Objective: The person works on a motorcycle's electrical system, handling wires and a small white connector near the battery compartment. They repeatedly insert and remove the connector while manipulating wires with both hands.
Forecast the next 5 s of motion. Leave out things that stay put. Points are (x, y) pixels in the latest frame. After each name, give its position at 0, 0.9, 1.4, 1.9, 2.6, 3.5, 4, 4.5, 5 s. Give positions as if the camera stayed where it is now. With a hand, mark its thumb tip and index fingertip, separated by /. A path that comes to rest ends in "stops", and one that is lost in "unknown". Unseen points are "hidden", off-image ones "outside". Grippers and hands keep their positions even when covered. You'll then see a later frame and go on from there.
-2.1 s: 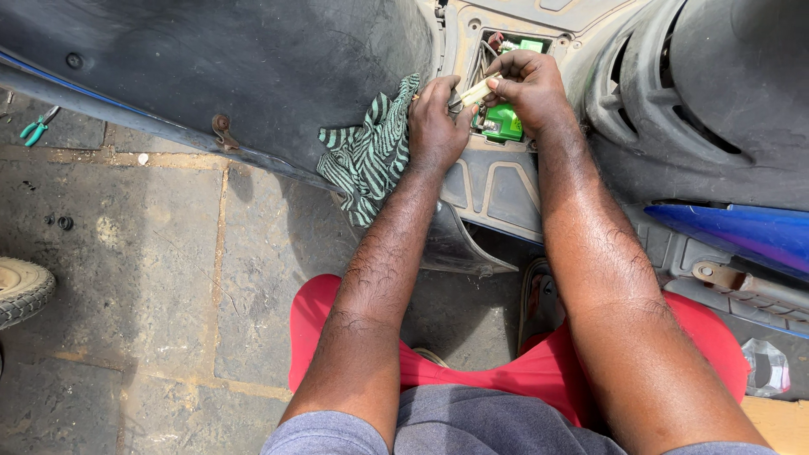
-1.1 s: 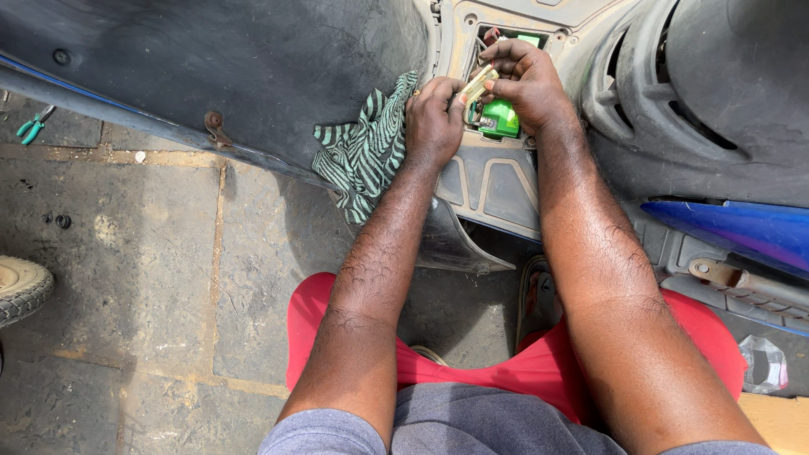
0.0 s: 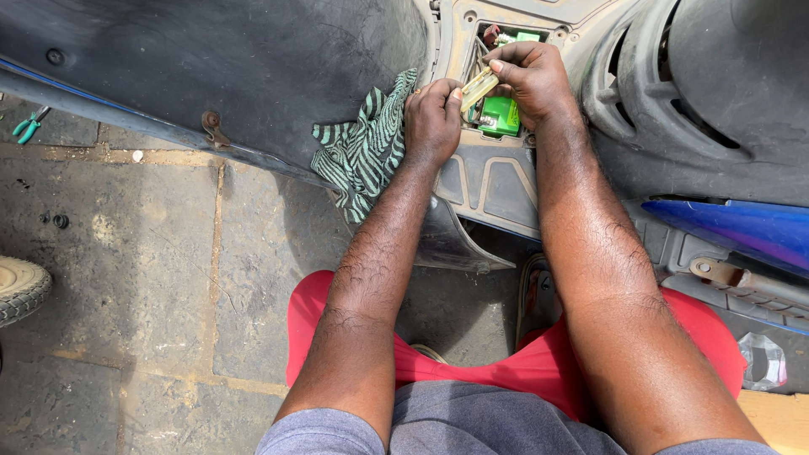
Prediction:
right hand: (492, 62)/(487, 58) (491, 59)/(488, 57) (491, 59)/(487, 55) (489, 65)/(485, 60) (487, 79)/(481, 72) (490, 83)/(485, 76) (488, 85)/(485, 81) stops

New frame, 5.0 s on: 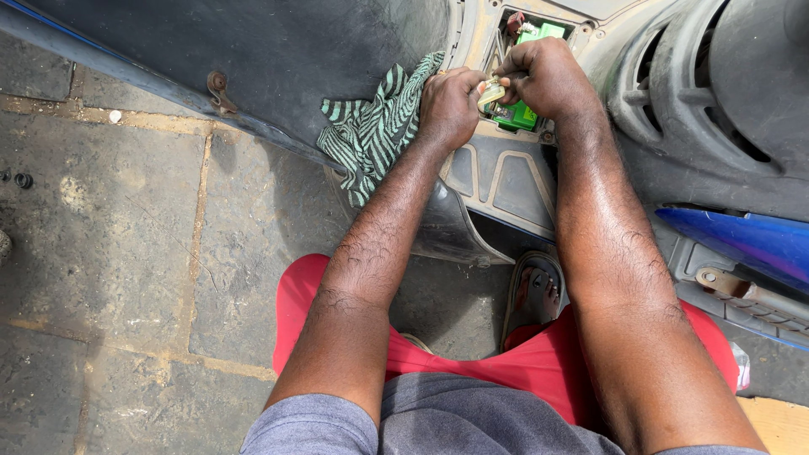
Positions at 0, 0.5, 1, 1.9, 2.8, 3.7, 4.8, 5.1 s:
right hand: (500, 78)/(501, 76) (497, 80)/(496, 76) (499, 75)/(494, 72) (500, 81)/(502, 83) (498, 81)/(497, 76) (500, 78)/(501, 73) (512, 81)/(500, 59) (500, 89)/(495, 61)

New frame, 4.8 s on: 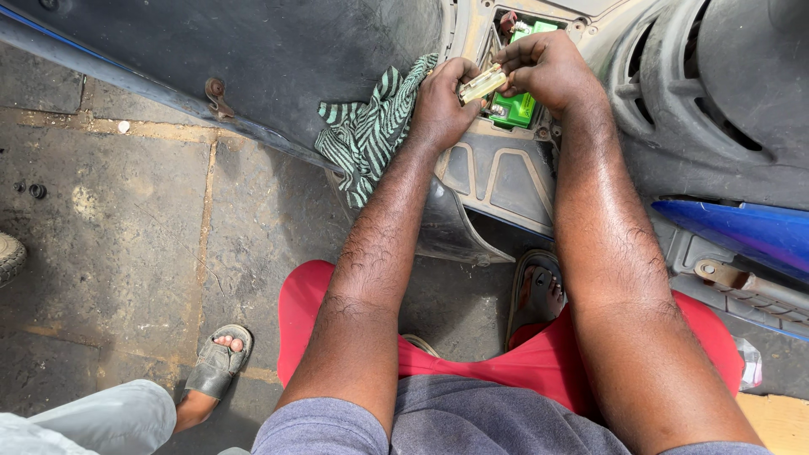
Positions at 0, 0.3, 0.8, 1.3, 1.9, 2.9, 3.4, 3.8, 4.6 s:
small white connector with wires: (482, 85) (481, 83) (482, 84) (484, 86) (489, 67) stops
left hand: (482, 102)/(475, 76) (482, 100)/(474, 78) (481, 95)/(474, 84) (489, 99)/(476, 86) (470, 88)/(462, 66) (477, 88)/(465, 62) (469, 86)/(462, 62) (469, 91)/(460, 68) (479, 91)/(465, 67)
right hand: (506, 81)/(495, 60) (495, 89)/(489, 62) (492, 87)/(487, 75) (491, 89)/(488, 76) (496, 67)/(495, 54) (494, 70)/(491, 55) (497, 61)/(493, 50) (493, 70)/(489, 60) (492, 70)/(485, 62)

